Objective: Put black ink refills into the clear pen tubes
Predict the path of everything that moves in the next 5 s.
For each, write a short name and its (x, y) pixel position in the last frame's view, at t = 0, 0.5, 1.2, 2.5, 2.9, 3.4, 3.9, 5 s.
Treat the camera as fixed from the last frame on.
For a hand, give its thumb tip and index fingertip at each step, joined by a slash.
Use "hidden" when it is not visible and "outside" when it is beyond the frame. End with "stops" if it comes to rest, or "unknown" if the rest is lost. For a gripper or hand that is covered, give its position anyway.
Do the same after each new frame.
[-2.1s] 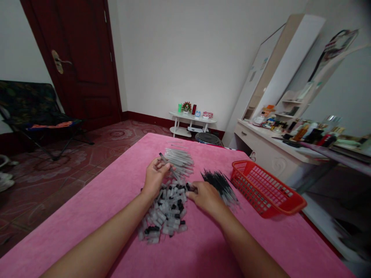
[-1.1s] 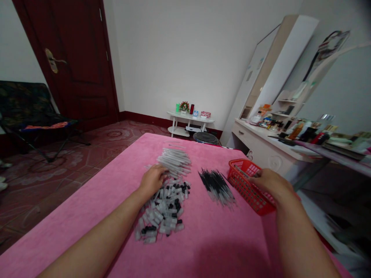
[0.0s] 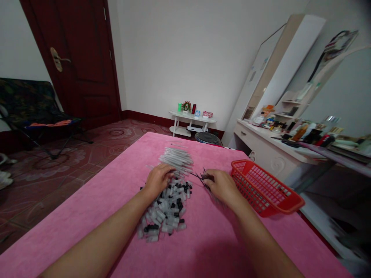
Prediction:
clear pen tube: (173, 169) (175, 176) (168, 166) (172, 173) (173, 173) (178, 176) (181, 178) (182, 180)
black ink refill: (196, 176) (191, 180) (177, 162) hidden hidden hidden hidden hidden
left hand: (172, 174)/(177, 171) (177, 177)/(182, 176) (170, 169)/(173, 166) (174, 173)/(177, 172) (175, 174)/(178, 172) (178, 178)/(183, 176) (180, 180)/(185, 179) (180, 182)/(186, 181)
right hand: (207, 180)/(204, 180) (204, 182)/(200, 183) (206, 167)/(203, 165) (196, 184)/(192, 186) (198, 182)/(194, 184) (195, 182)/(193, 180) (191, 182)/(189, 181) (189, 183)/(187, 181)

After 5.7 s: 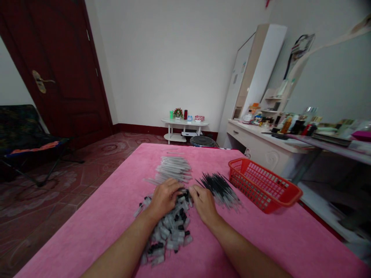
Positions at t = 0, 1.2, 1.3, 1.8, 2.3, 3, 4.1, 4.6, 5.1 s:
clear pen tube: (182, 189) (182, 189) (181, 189) (182, 189) (174, 183) (164, 172) (172, 178) (175, 179) (181, 182)
left hand: (180, 191)/(186, 189) (180, 191)/(185, 190) (180, 191)/(185, 189) (180, 191)/(185, 190) (173, 184)/(177, 182) (166, 172)/(162, 168) (168, 173)/(164, 171) (171, 174)/(167, 173) (176, 177)/(170, 176)
right hand: (189, 189)/(190, 196) (189, 189)/(189, 195) (187, 191)/(188, 193) (189, 189)/(189, 196) (189, 192)/(193, 196) (196, 212)/(198, 203) (193, 189)/(193, 190) (192, 188)/(193, 189) (197, 187)/(197, 192)

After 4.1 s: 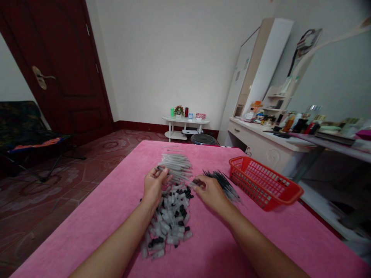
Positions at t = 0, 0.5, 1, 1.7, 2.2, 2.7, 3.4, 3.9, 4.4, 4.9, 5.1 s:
clear pen tube: (173, 175) (176, 175) (182, 179) (187, 184) (248, 170) hidden hidden hidden hidden hidden hidden
clear pen tube: hidden hidden hidden hidden hidden (162, 176) (170, 173) (169, 173) (174, 182) (162, 174) (164, 174)
left hand: (168, 170)/(165, 168) (172, 171)/(168, 170) (176, 174)/(170, 173) (192, 185)/(189, 182) (163, 180)/(167, 179) (161, 184)/(166, 181) (169, 176)/(175, 173) (168, 177)/(173, 174) (172, 184)/(180, 182) (166, 173)/(169, 170) (166, 174)/(169, 170)
right hand: (193, 186)/(193, 187) (193, 185)/(194, 186) (197, 184)/(197, 189) (194, 192)/(196, 199) (247, 165)/(246, 163) (208, 192)/(210, 189) (198, 187)/(198, 190) (198, 189)/(197, 190) (202, 186)/(200, 188) (195, 190)/(193, 190) (194, 197)/(192, 194)

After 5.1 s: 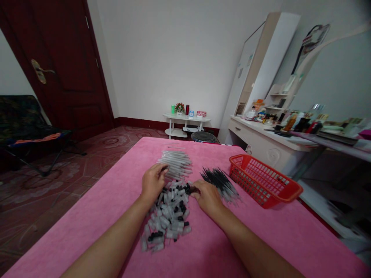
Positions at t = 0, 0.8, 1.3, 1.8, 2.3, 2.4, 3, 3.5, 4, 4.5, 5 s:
clear pen tube: (164, 170) (182, 182) (184, 184) stops
left hand: (166, 170)/(169, 167) (180, 183)/(187, 180) (182, 185)/(188, 182) (184, 186)/(189, 185) stops
right hand: (193, 193)/(191, 190) (193, 185)/(192, 183) (192, 187)/(190, 184) (192, 186)/(192, 191) (192, 186)/(191, 189) (193, 187)/(190, 188) (191, 183)/(193, 194) (191, 184)/(192, 190) (189, 185)/(192, 193) stops

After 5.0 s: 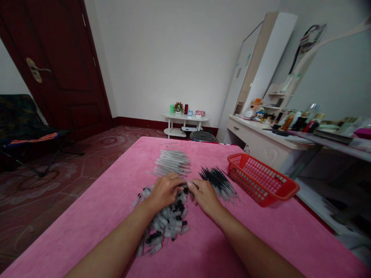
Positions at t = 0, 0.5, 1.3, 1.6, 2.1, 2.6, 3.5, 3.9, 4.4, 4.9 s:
clear pen tube: (183, 183) (168, 171) (165, 166) (173, 172) (180, 175) (182, 176) (241, 158) hidden hidden hidden
clear pen cap: hidden (185, 210) (194, 180) (191, 181) (195, 179) (197, 182) hidden hidden hidden hidden
left hand: (182, 187)/(186, 185) (171, 172)/(173, 169) (165, 165)/(162, 163) (168, 166)/(165, 164) (172, 167)/(168, 169) (175, 172)/(169, 171) (160, 175)/(164, 173) (160, 180)/(163, 178) (169, 177)/(174, 174) (169, 176)/(175, 173)
right hand: (189, 183)/(190, 194) (185, 217)/(183, 212) (194, 185)/(193, 181) (193, 183)/(192, 182) (196, 181)/(194, 180) (198, 184)/(195, 184) (243, 160)/(245, 159) (213, 179)/(211, 178) (210, 184)/(210, 185) (206, 182)/(205, 184)

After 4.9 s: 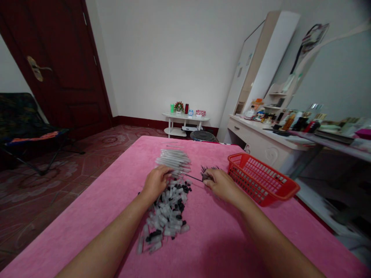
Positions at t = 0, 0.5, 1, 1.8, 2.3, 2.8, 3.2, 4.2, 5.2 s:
clear pen tube: (171, 172) (174, 176) (160, 165) (178, 177) (180, 181) (180, 181) (181, 182) stops
black ink refill: (193, 178) (193, 179) (168, 161) hidden hidden hidden hidden hidden hidden
left hand: (169, 175)/(175, 172) (172, 178)/(180, 176) (163, 168)/(166, 164) (174, 179)/(181, 175) (177, 181)/(184, 178) (177, 181)/(185, 179) stops
right hand: (207, 181)/(205, 183) (208, 181)/(205, 182) (198, 175)/(196, 174) (193, 184)/(192, 183) (193, 184)/(193, 181) (193, 184)/(192, 183) (193, 184)/(192, 184) (191, 182)/(192, 185) (192, 179)/(194, 191)

